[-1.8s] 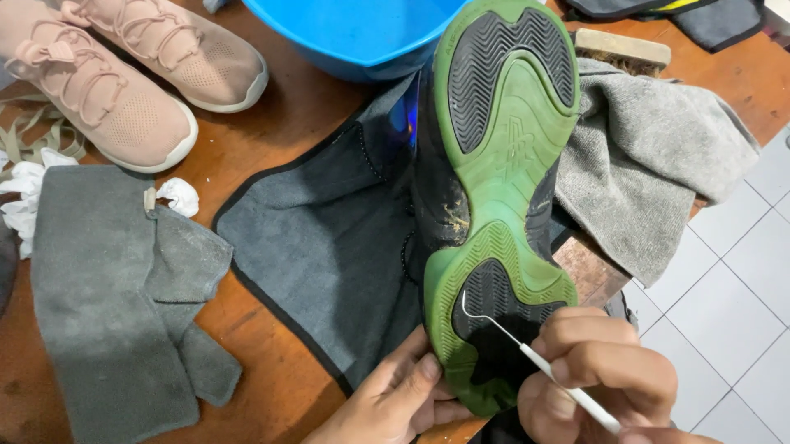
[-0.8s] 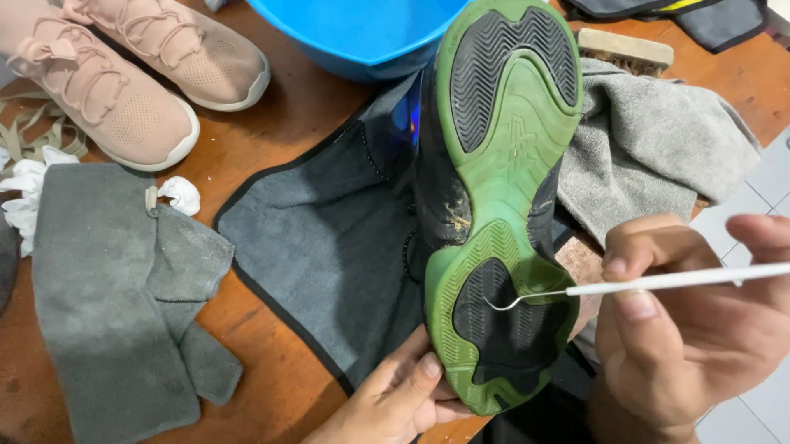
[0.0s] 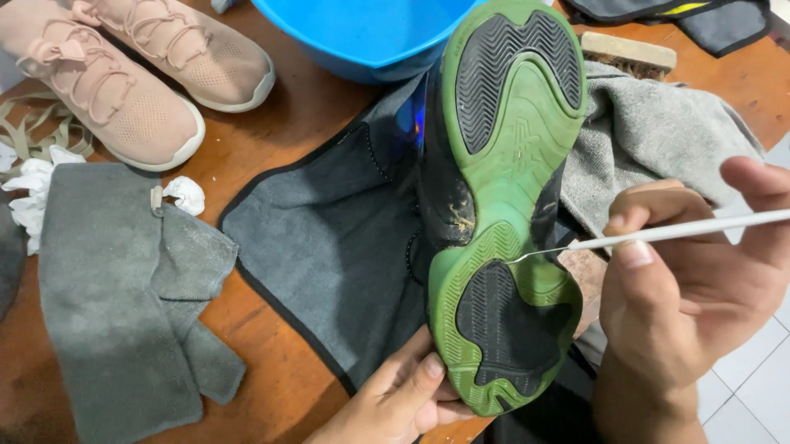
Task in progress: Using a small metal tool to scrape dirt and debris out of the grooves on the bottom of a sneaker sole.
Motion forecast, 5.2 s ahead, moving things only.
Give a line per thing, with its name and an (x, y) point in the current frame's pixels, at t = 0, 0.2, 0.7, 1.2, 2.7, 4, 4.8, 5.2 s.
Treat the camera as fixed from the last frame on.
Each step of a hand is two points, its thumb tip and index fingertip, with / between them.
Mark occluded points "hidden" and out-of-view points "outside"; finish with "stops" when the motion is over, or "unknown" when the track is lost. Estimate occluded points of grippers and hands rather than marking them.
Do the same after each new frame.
white-handled metal pick: (691, 228) (689, 269) (587, 391) (653, 386) (536, 409) (653, 262) (621, 375) (613, 351)
left hand: (436, 352)/(464, 308) (437, 355)/(466, 309) (435, 357)/(466, 318) (436, 354)/(464, 313) (435, 352)/(464, 325) (433, 351)/(456, 308) (436, 354)/(463, 313) (438, 352)/(466, 314)
right hand: (635, 239)/(732, 175) (635, 276)/(741, 211) (563, 369)/(628, 387) (594, 359)/(602, 333) (519, 391)/(543, 385) (637, 251)/(645, 260) (592, 375)/(582, 341) (583, 347)/(570, 321)

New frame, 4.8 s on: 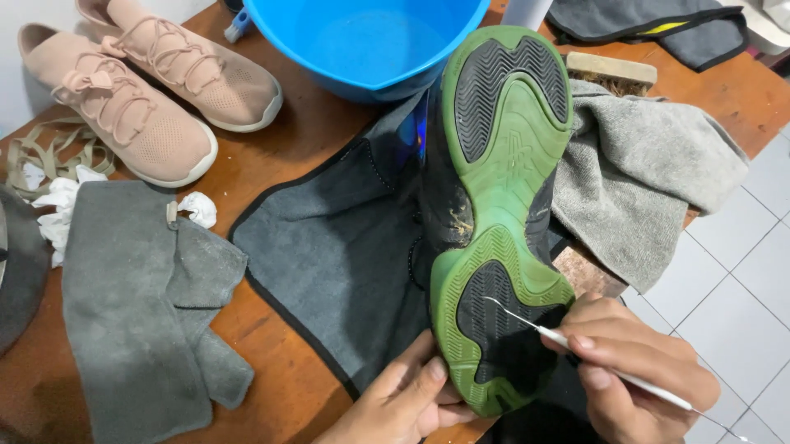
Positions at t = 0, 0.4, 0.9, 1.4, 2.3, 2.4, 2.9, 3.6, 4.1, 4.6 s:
black sneaker with green sole: (499, 216) (500, 218) (503, 216) (497, 217) (492, 219) (491, 219) (495, 218) (494, 218) (525, 220) (495, 220)
white-handled metal pick: (615, 369) (606, 347) (646, 339) (709, 309) (649, 286) (648, 276) (643, 260) (658, 260) (690, 297) (556, 164)
left hand: (440, 356)/(465, 318) (441, 354)/(468, 319) (440, 351)/(467, 319) (438, 354)/(461, 314) (440, 357)/(464, 319) (440, 356)/(466, 318) (440, 354)/(468, 314) (440, 358)/(468, 316) (442, 359)/(468, 340) (439, 357)/(465, 316)
right hand: (587, 370)/(578, 339) (578, 345)/(566, 320) (623, 338)/(618, 309) (683, 336)/(750, 266) (582, 287)/(639, 275) (580, 277)/(641, 269) (567, 263)/(629, 246) (562, 261)/(619, 242) (575, 295)/(559, 281) (515, 243)/(549, 166)

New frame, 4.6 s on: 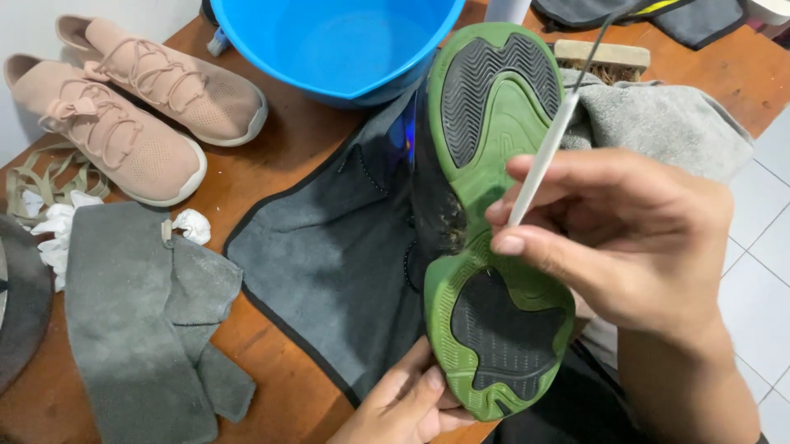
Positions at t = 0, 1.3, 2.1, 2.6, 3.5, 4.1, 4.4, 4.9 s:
white-handled metal pick: (541, 163) (693, 308) (605, 375) (582, 377) (672, 303) (662, 331) (668, 318) (652, 302)
right hand: (504, 246)/(534, 165) (664, 307)/(645, 286) (570, 340)/(564, 319) (547, 353)/(544, 323) (591, 279)/(581, 279) (564, 296)/(558, 287) (572, 284)/(565, 312) (548, 283)/(601, 324)

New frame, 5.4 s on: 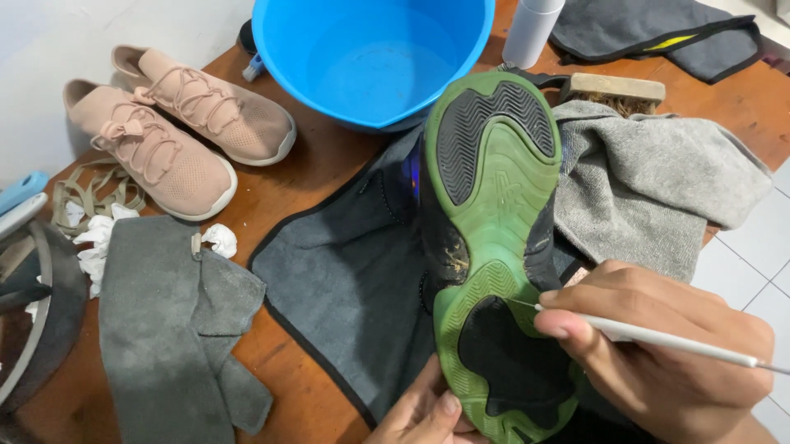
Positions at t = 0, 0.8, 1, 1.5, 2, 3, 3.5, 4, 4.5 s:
black sneaker with green sole: (496, 253) (506, 263) stops
white-handled metal pick: (644, 334) (670, 336) (657, 380) (646, 394) (650, 408) (564, 423) (614, 414) (603, 412) (561, 420)
left hand: (454, 394)/(475, 336) (474, 425)/(457, 353) (474, 424)/(457, 354) (476, 428)/(454, 352) (477, 427)/(454, 348) (479, 428)/(459, 353) stops
right hand: (541, 313)/(551, 313) (584, 324)/(601, 312) (567, 338)/(573, 338) (575, 359)/(571, 352) (592, 366)/(595, 366) (554, 417)/(550, 407) (575, 393)/(596, 394) (566, 392)/(583, 391) (546, 410)/(549, 401)

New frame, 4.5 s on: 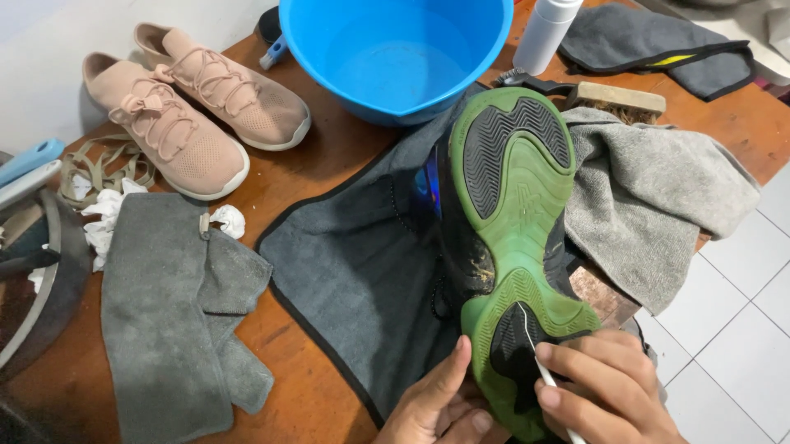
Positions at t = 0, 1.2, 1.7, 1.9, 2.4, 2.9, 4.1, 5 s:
white-handled metal pick: (560, 407) (736, 269) (715, 284) (700, 321) (718, 397) (656, 414) (604, 401) (685, 408)
right hand: (547, 398)/(550, 390) (701, 249)/(688, 260) (671, 258)/(682, 263) (648, 304)/(666, 297) (680, 399)/(676, 375) (598, 397)/(595, 370) (561, 372)/(567, 349) (629, 400)/(621, 376)

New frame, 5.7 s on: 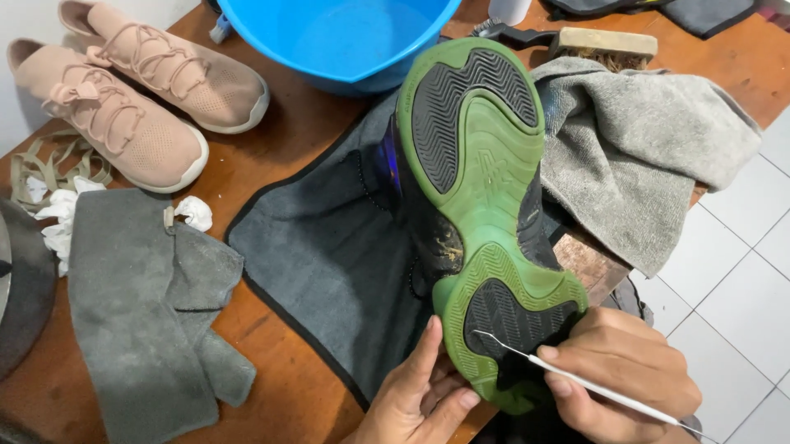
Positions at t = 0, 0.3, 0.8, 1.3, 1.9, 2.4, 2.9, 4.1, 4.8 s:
white-handled metal pick: (604, 391) (617, 382) (641, 372) (605, 377) (610, 365) (606, 367) (603, 369) (598, 371) (597, 371)
right hand: (550, 370)/(545, 350) (564, 358)/(564, 337) (586, 355)/(583, 329) (557, 349)/(560, 329) (561, 335)/(568, 317) (559, 338)/(563, 319) (558, 340)/(561, 320) stops

